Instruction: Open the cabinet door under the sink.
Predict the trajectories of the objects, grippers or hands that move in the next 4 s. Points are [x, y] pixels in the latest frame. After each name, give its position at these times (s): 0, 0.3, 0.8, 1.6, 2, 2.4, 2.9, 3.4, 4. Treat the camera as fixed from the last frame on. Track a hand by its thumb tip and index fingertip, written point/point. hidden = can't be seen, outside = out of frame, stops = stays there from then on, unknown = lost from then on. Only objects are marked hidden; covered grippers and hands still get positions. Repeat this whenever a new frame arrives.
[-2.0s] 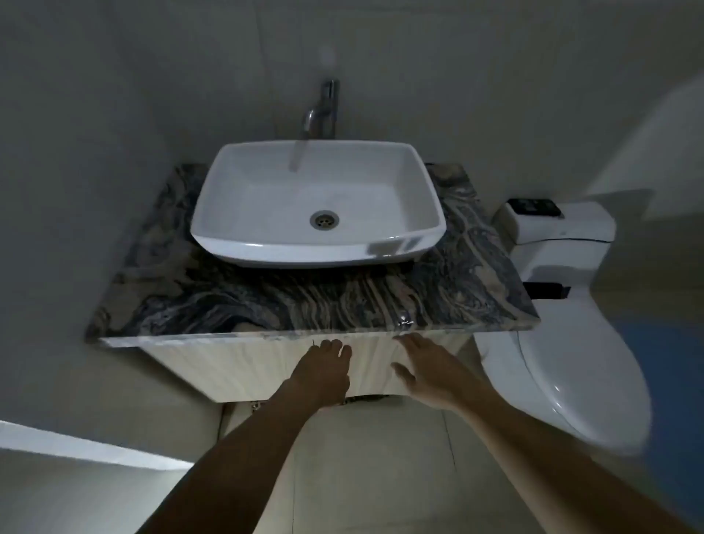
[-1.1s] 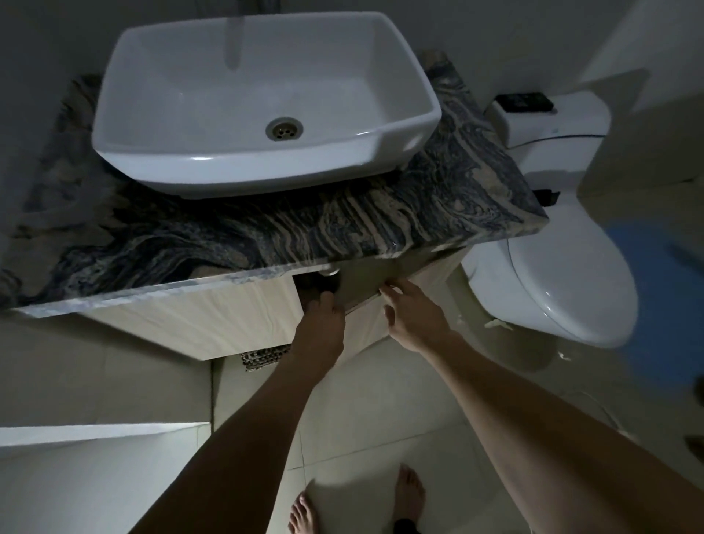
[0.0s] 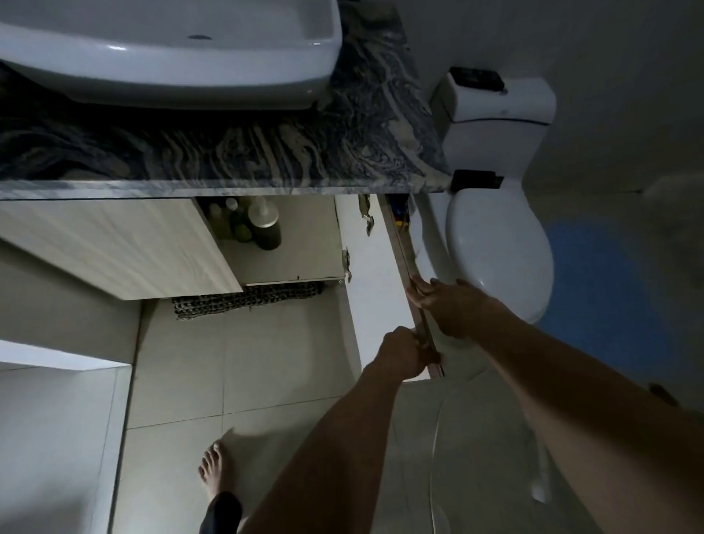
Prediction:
light wood cabinet door: [132, 246] [132, 246] [132, 246] [150, 276] [138, 307] [69, 331] [63, 333] [23, 349] [23, 349]
left hand: [441, 356]/[418, 353] [399, 377]/[373, 347] [128, 251]/[115, 200] [80, 253]/[91, 245] [23, 293]/outside outside outside [65, 316]/[74, 312] [241, 273]/[226, 259]
right hand: [453, 311]/[408, 282] [434, 316]/[415, 297] [198, 247]/[188, 208] [128, 264]/[142, 257] [60, 349]/[89, 337] outside outside [167, 297]/[193, 282] [266, 255]/[286, 229]

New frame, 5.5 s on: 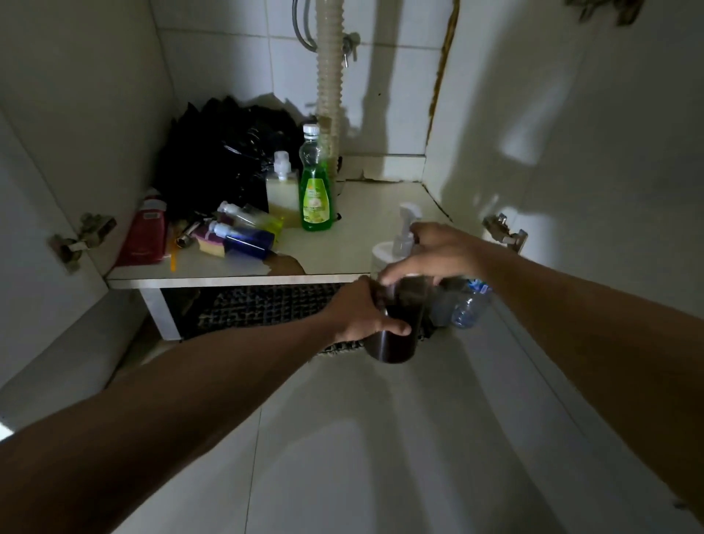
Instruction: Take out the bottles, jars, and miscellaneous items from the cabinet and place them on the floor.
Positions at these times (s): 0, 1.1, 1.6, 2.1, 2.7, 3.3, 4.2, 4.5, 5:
large dark bottle with white pump: [396, 305] [383, 341] [383, 333] stops
green dish soap bottle: [315, 187] [315, 187] [315, 187] [317, 173] [330, 216] [332, 323] [333, 348] [333, 337] [333, 337]
left hand: [411, 331]/[391, 301] [363, 362]/[358, 323] [314, 220]/[290, 204] [325, 196]/[301, 174] [341, 220]/[322, 199] [335, 336]/[330, 318] [313, 347]/[317, 339] [274, 233]/[272, 231] [276, 198]/[274, 192]
right hand: [382, 282]/[395, 255] [404, 339]/[401, 307] [350, 184]/[358, 176] [293, 143]/[311, 119] [311, 172]/[328, 147] [319, 286]/[326, 270] [322, 310]/[330, 302] [318, 196]/[325, 196] [295, 175]/[299, 172]

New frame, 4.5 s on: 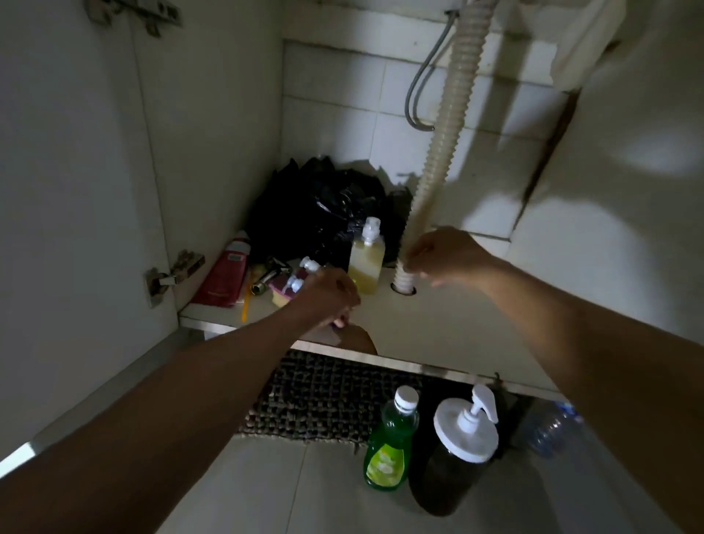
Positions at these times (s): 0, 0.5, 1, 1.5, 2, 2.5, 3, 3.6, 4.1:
cream square pump bottle: [366, 262] [368, 259] [376, 267] [369, 280] [337, 437] [346, 460] stops
small blue pump bottle: [297, 285] [297, 285] [297, 285] [297, 285] [297, 285] [297, 285] [297, 285] [324, 308] [341, 295]
small yellow pump bottle: [313, 269] [313, 269] [313, 269] [313, 269] [313, 269] [313, 269] [313, 269] [341, 295] [378, 294]
left hand: [353, 301]/[351, 298] [356, 260]/[354, 252] [369, 247]/[367, 248] [361, 256]/[355, 257] [325, 422]/[318, 424] [333, 463]/[316, 468] [304, 324]/[297, 334] [323, 301]/[310, 303] [338, 299]/[331, 286]
right hand: [413, 274]/[418, 274] [380, 241]/[383, 238] [392, 251]/[398, 250] [387, 251]/[394, 248] [349, 411]/[361, 402] [356, 453]/[357, 440] [366, 329]/[364, 330] [338, 285]/[345, 293] [371, 289]/[376, 276]

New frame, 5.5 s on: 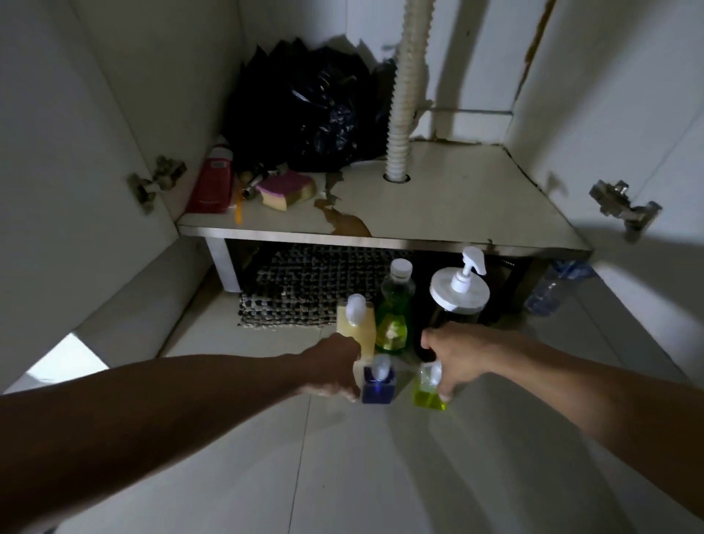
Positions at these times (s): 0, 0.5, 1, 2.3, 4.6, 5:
purple and yellow sponge: [286, 189] [286, 189] [276, 187] [267, 382] hidden hidden
chrome tap fitting: [253, 185] [253, 185] [256, 166] [220, 321] [249, 346] [249, 346]
dark pink cosmetic tube: [212, 183] [212, 183] [212, 183] [212, 183] hidden [228, 175]
small white and red toothpaste tube: hidden hidden hidden hidden [261, 198] [287, 196]
orange toothbrush: [238, 205] [238, 205] [238, 205] [238, 205] [266, 194] [288, 216]
left hand: [358, 400]/[355, 362] [249, 246]/[237, 248] [249, 169]/[241, 168] [196, 341]/[202, 331] unknown
right hand: [447, 403]/[431, 352] [322, 232]/[322, 211] [257, 192]/[286, 170] [279, 405]/[258, 354] [235, 188]/[253, 189] [272, 189]/[270, 187]

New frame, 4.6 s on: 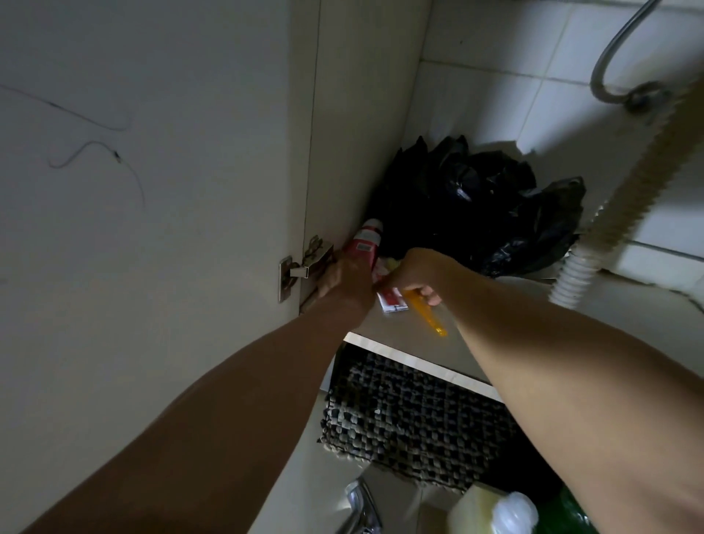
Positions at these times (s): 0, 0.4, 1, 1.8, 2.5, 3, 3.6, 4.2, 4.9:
dark pink cosmetic tube: hidden [366, 262] [378, 382] outside [358, 531] stops
small white and red toothpaste tube: [389, 293] [421, 300] [475, 460] outside outside stops
orange toothbrush: [424, 310] [445, 347] outside outside stops
black plastic bag: [471, 209] [471, 209] [471, 209] [471, 209] [471, 209] [471, 209] [428, 205] [473, 272] outside
right hand: [379, 285]/[398, 291] [422, 299]/[417, 294] [479, 501]/[471, 489] outside [525, 365]/[524, 347] [433, 211]/[496, 183] [415, 226]/[424, 227] [518, 275]/[509, 265] unknown

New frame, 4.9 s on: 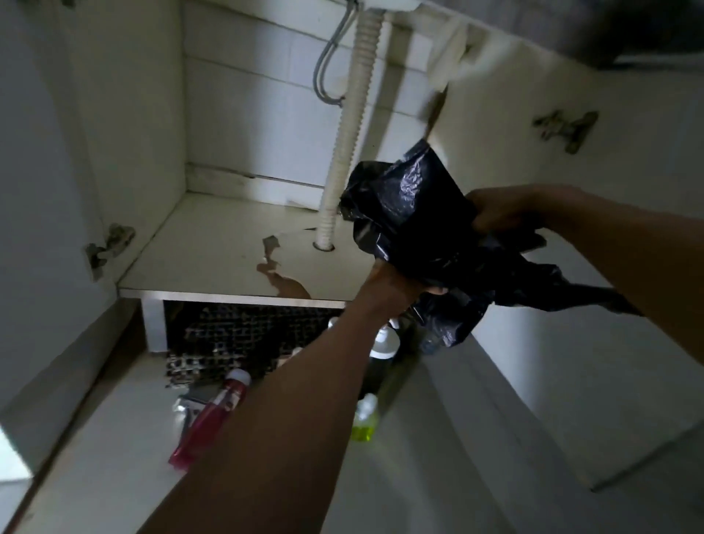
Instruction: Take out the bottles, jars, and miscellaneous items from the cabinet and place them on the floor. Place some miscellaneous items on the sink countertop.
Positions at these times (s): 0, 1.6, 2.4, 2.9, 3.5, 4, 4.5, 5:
dark pink cosmetic tube: [209, 422] [209, 422] [209, 422] [209, 422] [217, 417] [218, 432] [222, 418] [216, 443]
black plastic bag: [451, 248] [505, 425] [491, 436] [443, 397] stops
left hand: [443, 294]/[421, 255] [475, 446]/[447, 438] [454, 429]/[428, 432] [308, 450]/[291, 447] [264, 435]/[248, 428] [226, 429]/[215, 413] [231, 426]/[204, 419] [231, 456]/[215, 442]
right hand: [469, 241]/[471, 242] [456, 383]/[459, 362] unknown

